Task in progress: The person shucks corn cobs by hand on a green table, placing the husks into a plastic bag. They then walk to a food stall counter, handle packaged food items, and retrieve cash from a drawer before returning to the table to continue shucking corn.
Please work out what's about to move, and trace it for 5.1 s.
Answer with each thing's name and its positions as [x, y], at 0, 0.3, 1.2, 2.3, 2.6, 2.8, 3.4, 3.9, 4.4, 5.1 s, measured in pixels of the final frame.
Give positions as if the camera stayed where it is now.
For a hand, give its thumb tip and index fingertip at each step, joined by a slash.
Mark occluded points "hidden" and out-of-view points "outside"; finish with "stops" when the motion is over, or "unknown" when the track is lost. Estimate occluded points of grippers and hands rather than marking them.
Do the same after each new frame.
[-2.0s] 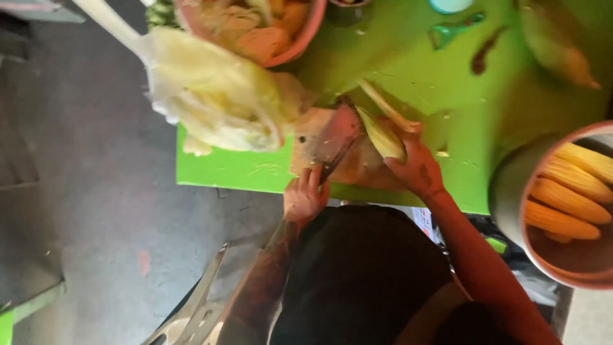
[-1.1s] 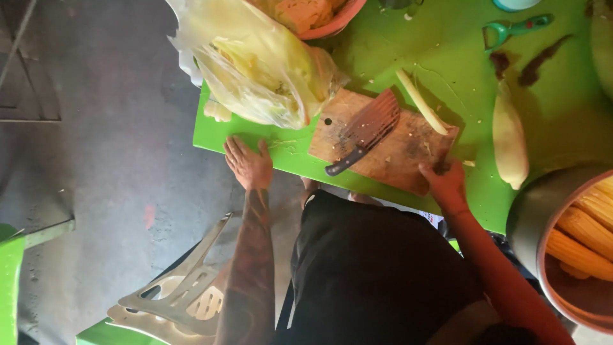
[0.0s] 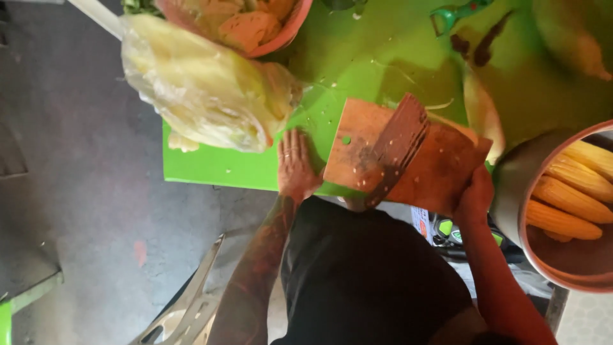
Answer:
corn cob in husk: [483, 113] [483, 113] [483, 113] [463, 135] [430, 161] [405, 165] [374, 167] [374, 166] [375, 163] [402, 163]
black-handled cleaver: [397, 146] [413, 166] [327, 139] [353, 170] [343, 134] [310, 146] [310, 150] [317, 155] [328, 148] [313, 136]
wooden cutting board: [406, 158] [417, 181] [343, 154] stops
narrow pale husk strip: [443, 121] [443, 121] [434, 125] [416, 91] stops
left hand: [326, 168]/[303, 135] [377, 116]/[370, 75] [320, 187]/[313, 163] [327, 177]/[322, 175] [322, 152]/[311, 148] [285, 166]/[276, 162] [313, 178]/[306, 166] [313, 186]/[305, 177] [327, 174]/[319, 165] [371, 147]/[377, 122]
right hand: [480, 167]/[470, 170] [495, 197]/[485, 198] [426, 150]/[433, 137] [441, 143]/[472, 120] [414, 171]/[440, 149] [389, 176]/[413, 151] [346, 159]/[353, 141] [344, 156]/[354, 139] [342, 156]/[353, 139] [378, 165]/[385, 140]

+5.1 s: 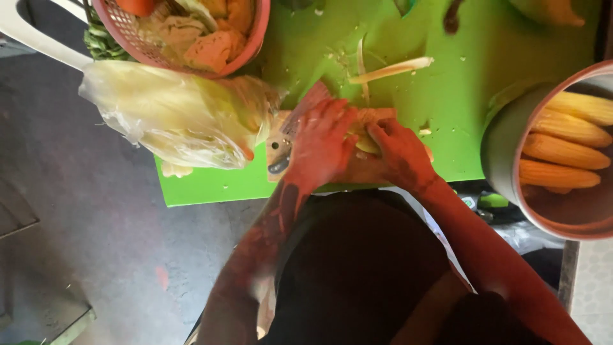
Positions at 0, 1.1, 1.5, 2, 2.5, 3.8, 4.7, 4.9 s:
corn cob in husk: [388, 146] [474, 36] [557, 37] [360, 128] [341, 113] stops
clear plastic bag of husks: [179, 113] [179, 113] [179, 113] [179, 113] [185, 113] [206, 108] [200, 115] [195, 111]
corn tip with attached husk leaf: hidden [408, 90] [275, 142] [193, 209] [113, 150] hidden hidden hidden
left hand: [355, 136]/[355, 111] [387, 106]/[385, 124] [219, 161]/[233, 186] [121, 241]/[157, 254] [76, 156]/[93, 172] [267, 99]/[264, 104] [179, 117]/[152, 100] [156, 118]/[153, 104]
right hand: [366, 152]/[368, 126] outside outside [338, 89]/[356, 89] [235, 124]/[237, 103] [239, 82]/[235, 84] [186, 115]/[191, 116] [167, 98]/[157, 76]

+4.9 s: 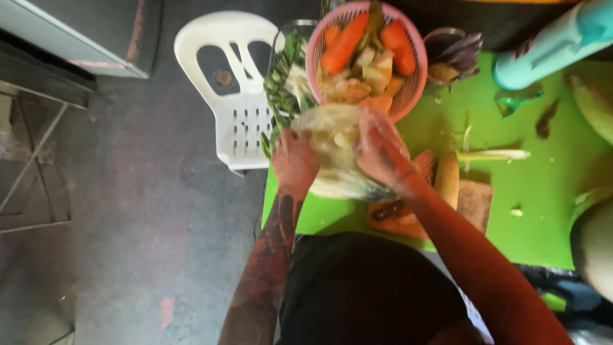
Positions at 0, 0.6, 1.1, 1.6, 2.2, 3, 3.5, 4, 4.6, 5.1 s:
corn cob in husk: [446, 180] [446, 180] [446, 180] [447, 185] [513, 183] [487, 170] [456, 194] hidden hidden hidden
left hand: [308, 149]/[309, 138] [297, 138]/[291, 110] [301, 155]/[299, 133] [425, 223]/[428, 219] [525, 187]/[505, 158] [461, 184]/[451, 162] [375, 203]/[377, 198] [243, 284]/[248, 290] outside outside
right hand: [352, 136]/[356, 119] [326, 150]/[321, 104] [393, 197]/[375, 170] [442, 187]/[453, 179] [511, 180]/[486, 158] [499, 155]/[500, 148] [447, 178]/[465, 177] [255, 248]/[276, 263] outside outside

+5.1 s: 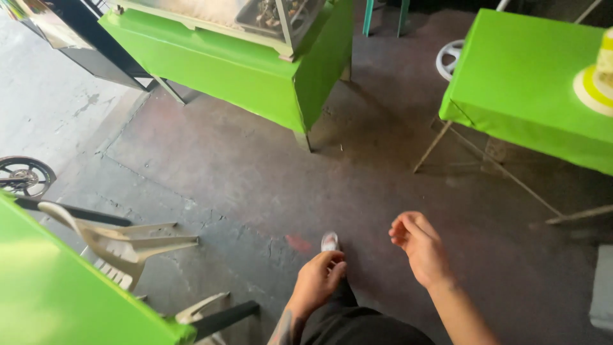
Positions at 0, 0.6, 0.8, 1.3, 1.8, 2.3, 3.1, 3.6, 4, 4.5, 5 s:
left hand: [343, 266]/[343, 259] [373, 43]/[373, 44] [384, 9]/[383, 10] outside outside outside outside outside outside outside outside
right hand: [405, 218]/[400, 222] [398, 71]/[397, 74] [411, 24]/[409, 27] outside outside outside outside outside outside outside outside

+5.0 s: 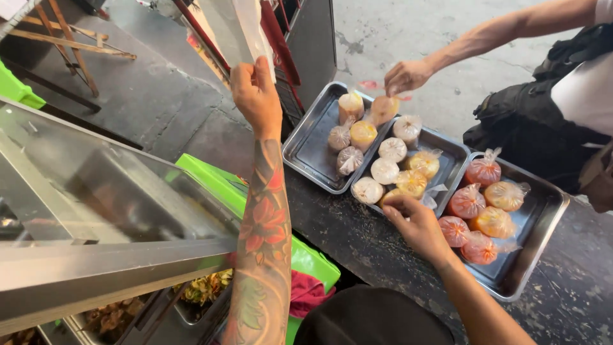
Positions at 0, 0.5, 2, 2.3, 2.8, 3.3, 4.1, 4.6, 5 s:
small white plastic bag: [244, 34] [343, 181] [473, 317] [499, 341] outside outside [528, 294] [491, 245] [496, 245]
tied bag of pale orange food: [383, 108] [383, 108] [383, 108] [383, 108] [524, 286] [521, 297] [472, 276] [477, 249] [484, 250]
pink banknote: [563, 334] [563, 334] [563, 334] [563, 334] [583, 324] [582, 328] [499, 261] [518, 239] [531, 240]
left hand: [259, 59]/[259, 78] [377, 225]/[371, 224] [486, 295]/[484, 298] [516, 318]/[521, 309] [598, 335]/[580, 311] [562, 332]/[563, 312] [524, 280]/[529, 285] [531, 256]/[502, 241] [537, 262]/[510, 244]
right hand: [385, 209]/[382, 205] [373, 168]/[365, 165] outside outside outside outside [601, 311]/[577, 326] [538, 276]/[514, 269] [534, 273]/[508, 268]

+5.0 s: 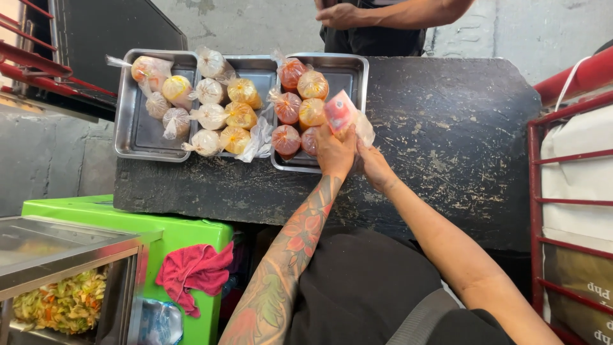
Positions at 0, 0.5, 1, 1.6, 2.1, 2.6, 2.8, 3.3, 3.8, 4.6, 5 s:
small white plastic bag: [358, 129] [360, 136] [356, 117] [356, 119] [356, 119] [356, 119] hidden hidden hidden hidden hidden
pink banknote: [339, 111] [343, 141] [304, 136] [250, 321] outside outside outside outside outside outside outside
left hand: [354, 128]/[332, 124] [340, 157]/[336, 153] [302, 147]/[301, 146] outside outside outside outside outside outside outside outside
right hand: [356, 138]/[347, 144] [368, 126]/[361, 134] [380, 115]/[379, 108] [245, 302]/[242, 305] outside outside outside outside outside outside outside

